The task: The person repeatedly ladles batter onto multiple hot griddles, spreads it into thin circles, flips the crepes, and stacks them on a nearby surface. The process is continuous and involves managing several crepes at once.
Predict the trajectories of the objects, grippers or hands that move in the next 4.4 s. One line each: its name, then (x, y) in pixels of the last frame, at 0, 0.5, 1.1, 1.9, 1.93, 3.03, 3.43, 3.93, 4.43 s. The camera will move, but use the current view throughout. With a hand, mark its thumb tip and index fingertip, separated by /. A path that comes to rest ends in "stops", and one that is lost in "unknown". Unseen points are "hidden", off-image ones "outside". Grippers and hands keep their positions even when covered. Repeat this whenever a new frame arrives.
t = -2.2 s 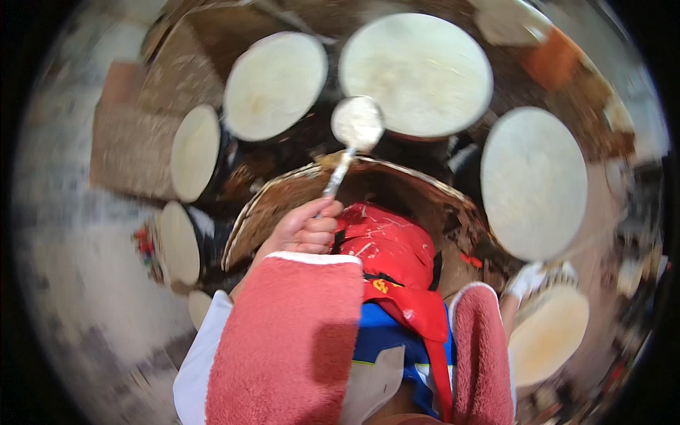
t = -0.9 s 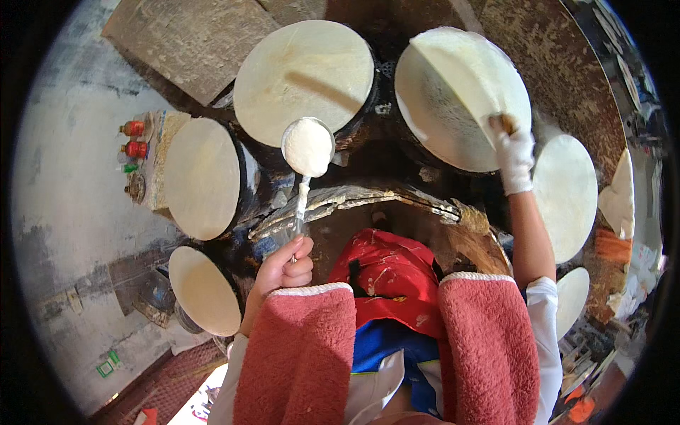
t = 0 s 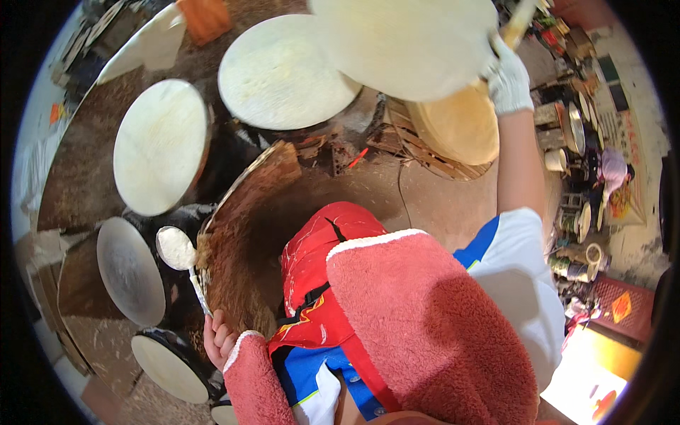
metal ladle: (191, 272) (216, 240) (158, 276) (85, 321) (84, 327) (139, 384) (151, 390) (162, 394) (180, 399)
long wooden spreader stick: (520, 21) (532, 149) (356, 71) (125, 239) (119, 242) (121, 260) (127, 274) (133, 281) (140, 280)
thin round crepe: (404, 37) (460, 109) (439, 101) stops
left hand: (204, 314)/(211, 327) (219, 288)/(225, 307) (182, 299)/(186, 314) (106, 319)/(115, 321) (105, 321)/(113, 323) (156, 384)/(164, 387) (168, 388)/(175, 390) (177, 389)/(183, 391) (194, 391)/(201, 391)
right hand: (489, 34)/(488, 39) (500, 157)/(496, 162) (375, 126)/(378, 127) (150, 264)/(154, 254) (144, 265)/(148, 256) (143, 258)/(147, 246) (144, 257)/(146, 250) (139, 249)/(140, 246) (137, 240)/(137, 239)

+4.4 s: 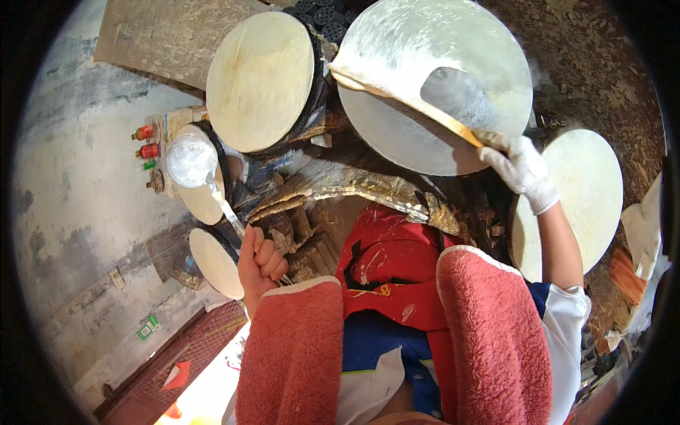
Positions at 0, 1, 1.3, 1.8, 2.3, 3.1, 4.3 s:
metal ladle: (215, 191) (188, 192) (181, 189) (182, 175) (197, 167) (244, 179) (301, 120)
long wooden spreader stick: (412, 103) (370, 95) (424, 133) (428, 122) (440, 139) (421, 162) (486, 139)
left hand: (244, 225)/(253, 249) (208, 217)/(212, 237) (200, 214)/(203, 233) (199, 200)/(199, 219) (212, 198)/(213, 219) (261, 219)/(258, 243) (300, 167)/(287, 187)
right hand: (484, 148)/(479, 129) (354, 147)/(353, 148) (390, 175)/(380, 173) (405, 170)/(387, 171) (423, 201)/(404, 200) (431, 239)/(434, 237) (468, 201)/(464, 197)

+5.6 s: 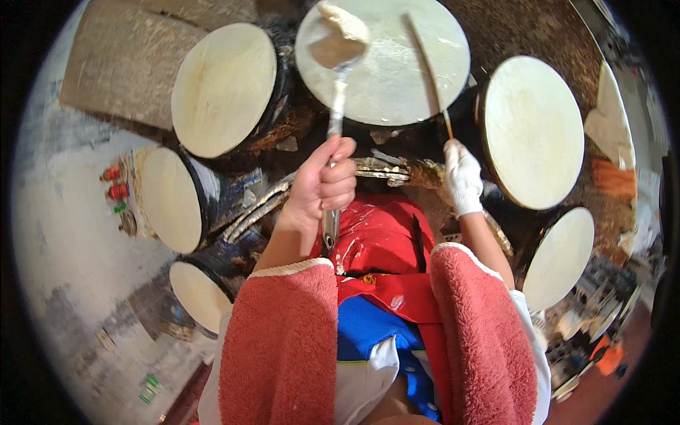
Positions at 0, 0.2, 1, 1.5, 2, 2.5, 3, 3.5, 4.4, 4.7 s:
metal ladle: (338, 104) (300, 116) (169, 257) (167, 239) (267, 201) (448, 238) (456, 248) (298, 288) (309, 339) (285, 373)
long wooden spreader stick: (433, 85) (357, 121) (187, 160) outside (615, 248) (503, 409) (476, 393) (544, 234) (300, 343) (284, 367)
thin round crepe: (224, 90) (224, 90) (224, 90) (267, 9) (564, 166) (529, 356) (506, 348) hidden hidden hidden
left hand: (331, 134)/(330, 158) (304, 153)/(304, 179) (188, 279)/(192, 288) (186, 267)/(191, 279) (259, 234)/(258, 252) (414, 253)/(406, 274) (423, 263)/(417, 282) (315, 299)/(321, 312) (311, 336)/(318, 343) (289, 372)/(295, 378)
right hand: (450, 146)/(450, 145) (405, 172)/(408, 167) (227, 143)/(224, 135) outside (606, 235)/(598, 235) (496, 389)/(495, 385) (467, 376)/(464, 372) (516, 282)/(521, 273) (314, 346)/(314, 337) (299, 368)/(305, 362)

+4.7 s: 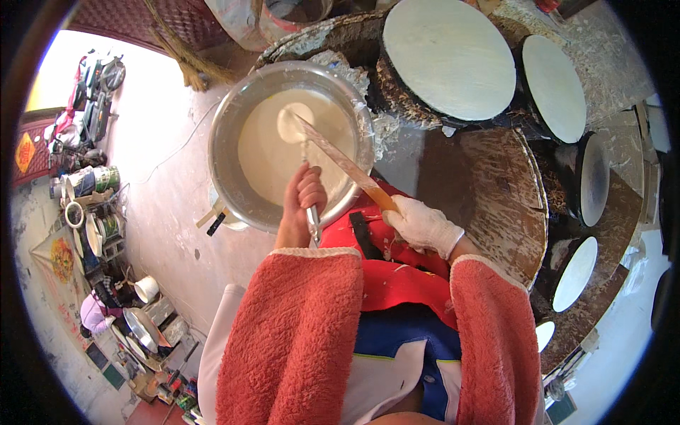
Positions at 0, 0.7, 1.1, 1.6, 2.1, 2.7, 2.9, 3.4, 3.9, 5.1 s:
metal ladle: (304, 154) (262, 179) (465, 186) (613, 196) (597, 181) (641, 140) (634, 135) (609, 100) (601, 100) (592, 106)
long wooden spreader stick: (345, 165) (364, 176) (540, 179) (577, 244) (586, 211) (594, 214) (598, 185) (596, 174) (591, 171) (573, 178)
left hand: (306, 162)/(300, 178) (264, 198)/(261, 224) (447, 208)/(435, 227) (603, 202)/(600, 199) (584, 177)/(580, 171) (634, 140)/(632, 140) (625, 138)/(624, 137) (601, 113)/(599, 118) (594, 118)/(594, 130) (584, 130)/(585, 143)
right hand: (389, 215)/(391, 219) (447, 225)/(446, 207) (507, 257)/(516, 244) (546, 262)/(546, 259) (569, 216)/(563, 216) (583, 213)/(576, 215) (587, 190)/(579, 190) (585, 198)/(580, 197) (586, 207)/(583, 203) (570, 229)/(570, 221)

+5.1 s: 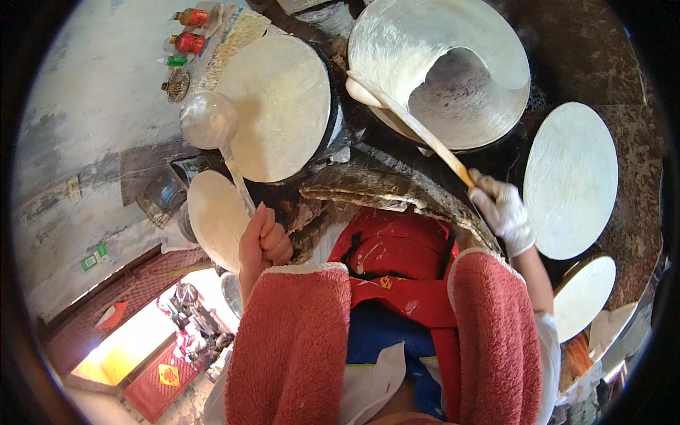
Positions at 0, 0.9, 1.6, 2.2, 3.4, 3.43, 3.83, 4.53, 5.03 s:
metal ladle: (231, 161) (182, 196) (194, 176) (221, 167) (296, 131) (303, 129) (348, 104) (391, 67) (392, 73)
long wooden spreader stick: (414, 125) (422, 110) (371, 108) (412, 147) (504, 133) (495, 131) (500, 112) (464, 115) (492, 90)
left hand: (257, 203)/(260, 235) (205, 220)/(206, 241) (215, 205)/(213, 229) (246, 208)/(241, 236) (312, 185)/(301, 215) (318, 182)/(306, 211) (350, 156)/(327, 179) (394, 91)/(389, 105) (384, 91)/(376, 109)
right hand: (475, 194)/(473, 175) (396, 153)/(386, 152) (379, 168)/(368, 176) (425, 212)/(417, 215) (497, 184)/(490, 179) (490, 178)/(483, 174) (489, 175)/(484, 173) (468, 174)/(463, 176) (488, 149)/(479, 156)

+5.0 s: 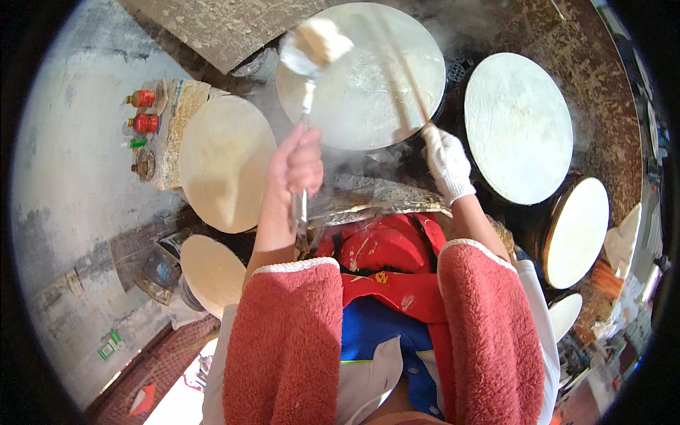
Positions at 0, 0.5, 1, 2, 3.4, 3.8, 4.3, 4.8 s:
metal ladle: (307, 100) (251, 179) (209, 246) (209, 309) (213, 305) (210, 290) (276, 260) (453, 314)
long wooden spreader stick: (409, 79) (405, 84) (330, 118) (276, 108) (199, 224) (270, 6) (615, 285) outside
thin round crepe: (227, 164) (227, 164) (227, 164) (227, 164) (227, 164) (265, 74) (546, 202) (517, 391)
left hand: (307, 117)/(303, 134) (259, 208)/(262, 227) (220, 270)/(224, 285) (226, 328)/(232, 338) (230, 325)/(236, 336) (227, 315)/(233, 326) (269, 286)/(268, 301) (424, 322)/(414, 337)
right hand: (424, 131)/(420, 141) (449, 143)/(450, 120) (381, 165)/(385, 147) (288, 165)/(298, 176) (241, 206)/(238, 197) (271, 63)/(282, 61) (588, 259)/(581, 258) (491, 422)/(491, 417)

